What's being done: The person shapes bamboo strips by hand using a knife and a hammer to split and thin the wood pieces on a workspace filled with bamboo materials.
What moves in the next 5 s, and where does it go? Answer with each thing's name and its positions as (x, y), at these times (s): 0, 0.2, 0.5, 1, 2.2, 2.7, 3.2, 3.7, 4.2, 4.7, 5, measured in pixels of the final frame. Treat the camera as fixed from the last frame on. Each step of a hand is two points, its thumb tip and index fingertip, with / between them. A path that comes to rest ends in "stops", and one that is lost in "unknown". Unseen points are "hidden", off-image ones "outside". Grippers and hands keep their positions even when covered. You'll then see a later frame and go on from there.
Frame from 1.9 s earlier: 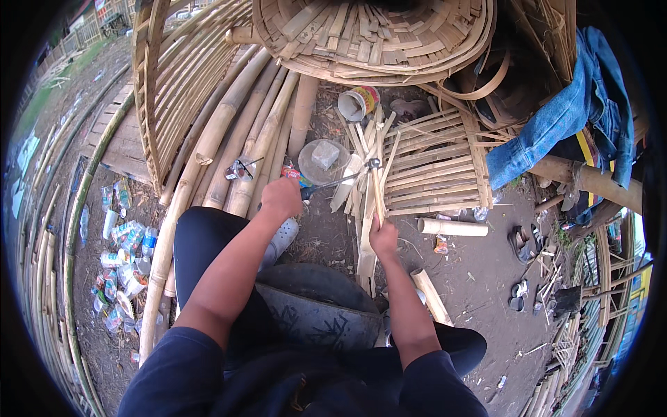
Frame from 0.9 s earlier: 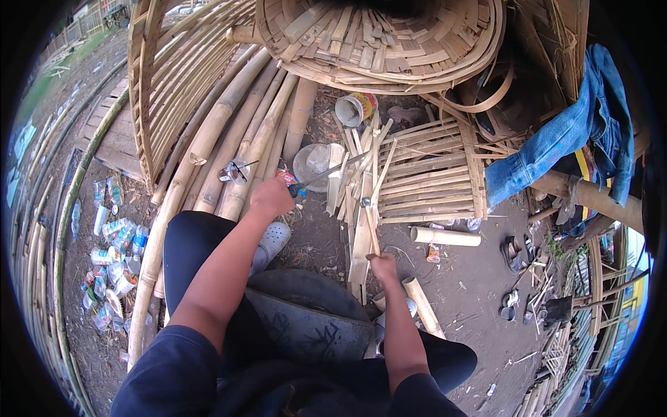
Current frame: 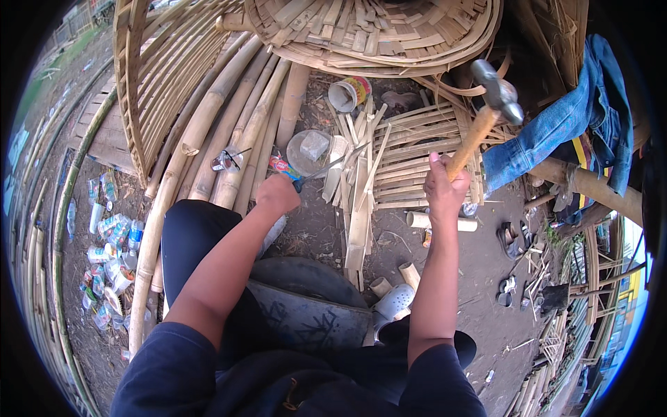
hammer with wooden handle: (477, 130) (509, 234) (366, 221) (506, 196) (425, 155) (381, 209) (423, 157) (411, 154) (377, 173) (365, 191) (378, 179)
long knife with dark handle: (327, 167) (327, 167) (321, 154) (325, 163) (336, 181) (330, 178) (331, 180) (329, 175) (326, 180) (326, 185) (326, 178)
wide split bamboo piece: (335, 169) (334, 170) (328, 157) (334, 165) (347, 174) (340, 166) (341, 167) (336, 159) (331, 161) (334, 162) (333, 154)
left hand: (290, 195)/(286, 191) (286, 195)/(283, 191) (284, 190)/(279, 186) (290, 190)/(285, 188) (299, 203)/(296, 199) (296, 201)/(293, 196) (297, 205)/(292, 200) (295, 203)/(290, 201) (292, 206)/(286, 201) (295, 208)/(287, 205) (292, 199)/(284, 194)
right hand: (432, 158)/(436, 181) (446, 164)/(439, 188) (368, 240)/(372, 248) (450, 186)/(433, 176) (416, 187)/(416, 199) (382, 222)/(385, 231) (399, 180)/(401, 186) (406, 185)/(409, 195) (380, 197)/(384, 207) (368, 212)/(372, 219) (380, 202)/(383, 211)

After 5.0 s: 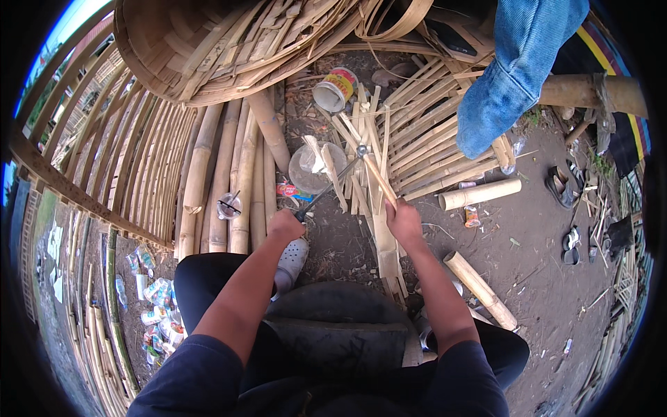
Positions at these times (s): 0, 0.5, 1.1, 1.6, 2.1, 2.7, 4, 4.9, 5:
hammer with wooden handle: (377, 175) (360, 186) (362, 190) (387, 102) (375, 130) (369, 154) (360, 205) (371, 179) (338, 210)
long knife with dark handle: (325, 192) (322, 196) (332, 200) (327, 194) (327, 210) (333, 214) (311, 221) (316, 220) (317, 225)
wide split bamboo piece: (324, 165) (324, 168) (334, 166) (319, 167) (323, 178) (337, 173) (296, 182) (304, 181) (306, 186)
left hand: (297, 226)/(289, 223) (298, 226)/(289, 221) (304, 228)/(298, 226) (305, 233)/(299, 230) (307, 241)/(301, 237) (317, 240)/(312, 237) (301, 251)/(294, 252) stops
right hand: (386, 201)/(395, 208) (366, 205)/(374, 211) (369, 202)/(377, 206) (382, 148)/(388, 157) (383, 163)/(393, 172) (379, 181)/(388, 189) (365, 226)/(371, 234) (356, 204)/(362, 209) (351, 222)/(359, 227)

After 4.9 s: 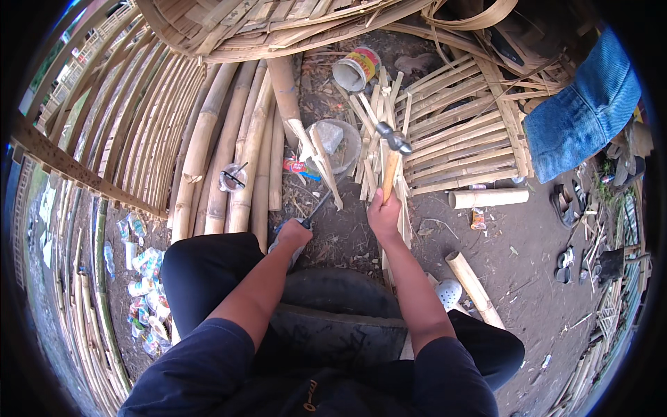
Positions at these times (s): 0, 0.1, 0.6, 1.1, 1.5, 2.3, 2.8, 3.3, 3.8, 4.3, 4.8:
hammer with wooden handle: (391, 167) (349, 194) (357, 189) (367, 143) (355, 199) (367, 194) (373, 190) (366, 199) (362, 201) (368, 172) (362, 218)
long knife with dark handle: (323, 201) (323, 206) (326, 204) (324, 203) (324, 216) (329, 207) (335, 203) (329, 207) (330, 208) (332, 208) (328, 222)
wide split bamboo piece: (315, 158) (317, 164) (311, 167) (306, 167) (326, 198) (315, 167) (332, 154) (323, 156) (323, 161) (331, 153) (362, 197)
thin bamboo strip: hidden hidden hidden hidden hidden hidden (344, 162) (334, 162) (335, 167) (344, 161) (369, 212)
right hand: (373, 191)/(377, 197) (362, 208)/(369, 214) (361, 210)/(368, 220) (375, 179)/(379, 191) (363, 214)/(371, 224) (372, 212)/(376, 225) (375, 209)/(380, 221) (370, 216)/(376, 229) (367, 218)/(372, 231) (375, 192)/(381, 206) (362, 217)/(367, 230)

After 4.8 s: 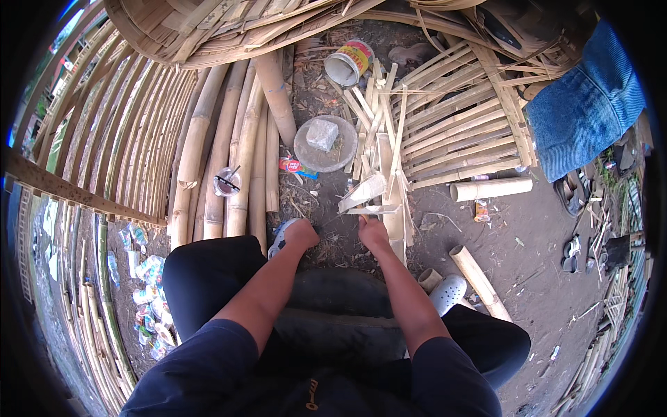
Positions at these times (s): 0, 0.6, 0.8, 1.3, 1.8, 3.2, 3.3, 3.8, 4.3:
hammer with wooden handle: (364, 216) (358, 198) (361, 200) (369, 189) (366, 202) (358, 194) (352, 202) (362, 189) (355, 199)
wide split bamboo piece: (363, 194) (319, 160) (316, 160) (326, 158) (331, 159) (304, 159) (306, 158) (305, 157) (293, 164)
thin bamboo strip: (371, 210) (334, 165) (331, 165) (343, 154) (349, 155) (330, 158) (333, 157) (331, 156) (320, 164)
left hand: (315, 236)/(309, 232) (315, 237)/(312, 240) (315, 236)/(311, 239) (305, 231)/(304, 237) (310, 240)/(306, 243) (313, 242)/(307, 244) (311, 242)/(307, 245) (312, 243)/(308, 250) (311, 244)/(308, 253)

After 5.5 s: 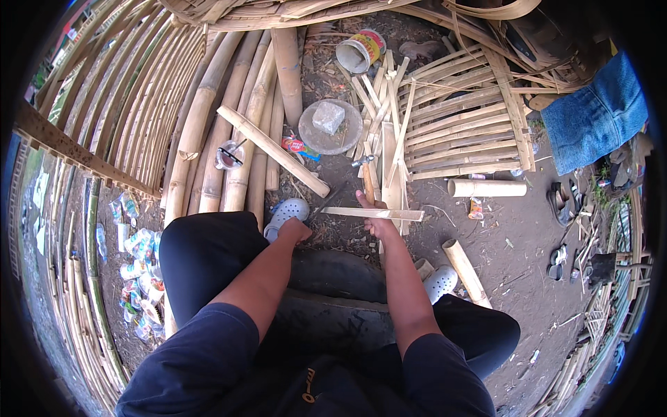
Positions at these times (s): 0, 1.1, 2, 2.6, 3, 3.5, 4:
hammer with wooden handle: (368, 181) (389, 205) (413, 189) (417, 165) (446, 74) (362, 182) (335, 234)
long knife with dark handle: (325, 203) (323, 158) (322, 163) (321, 166) (324, 147) (328, 154) (329, 151)
thin bamboo strip: (373, 214) (409, 229) (419, 231) (402, 211) (440, 102) (372, 93) (372, 93)
left hand: (303, 233)/(300, 238) (290, 196)/(276, 196) (293, 231)/(292, 215) (273, 186)/(263, 176) (283, 173)/(266, 168) (291, 176)/(278, 169) (294, 174)/(276, 165)
right hand: (360, 193)/(365, 208) (392, 222)/(396, 221) (407, 215)/(408, 215) (402, 198)/(413, 195) (426, 94)/(430, 101) (371, 197)/(377, 212) (340, 253)/(345, 254)

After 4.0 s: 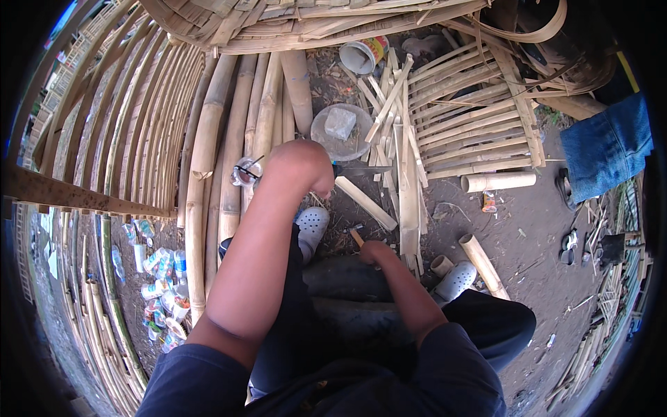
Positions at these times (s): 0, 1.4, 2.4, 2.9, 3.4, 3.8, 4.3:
hammer with wooden handle: (360, 241) (371, 249) stops
long knife with dark handle: (356, 169) (358, 169) (338, 168) (334, 159) (329, 146) (358, 107) (407, 132)
wide split bamboo piece: (361, 200) (355, 197) (344, 191) (356, 166) (376, 190) (383, 199) (389, 230)
left hand: (323, 194)/(304, 187) (322, 192)/(311, 177) (308, 198)/(294, 189) (304, 190)/(287, 186) (303, 182)/(283, 177) (328, 156)/(303, 159) (382, 166)/(352, 172)
right hand: (364, 256)/(368, 257) (377, 226)/(385, 213) (387, 202)/(395, 177) (396, 157)/(400, 144) (422, 169)/(424, 155) (418, 176)/(419, 166) (424, 203)/(422, 194)

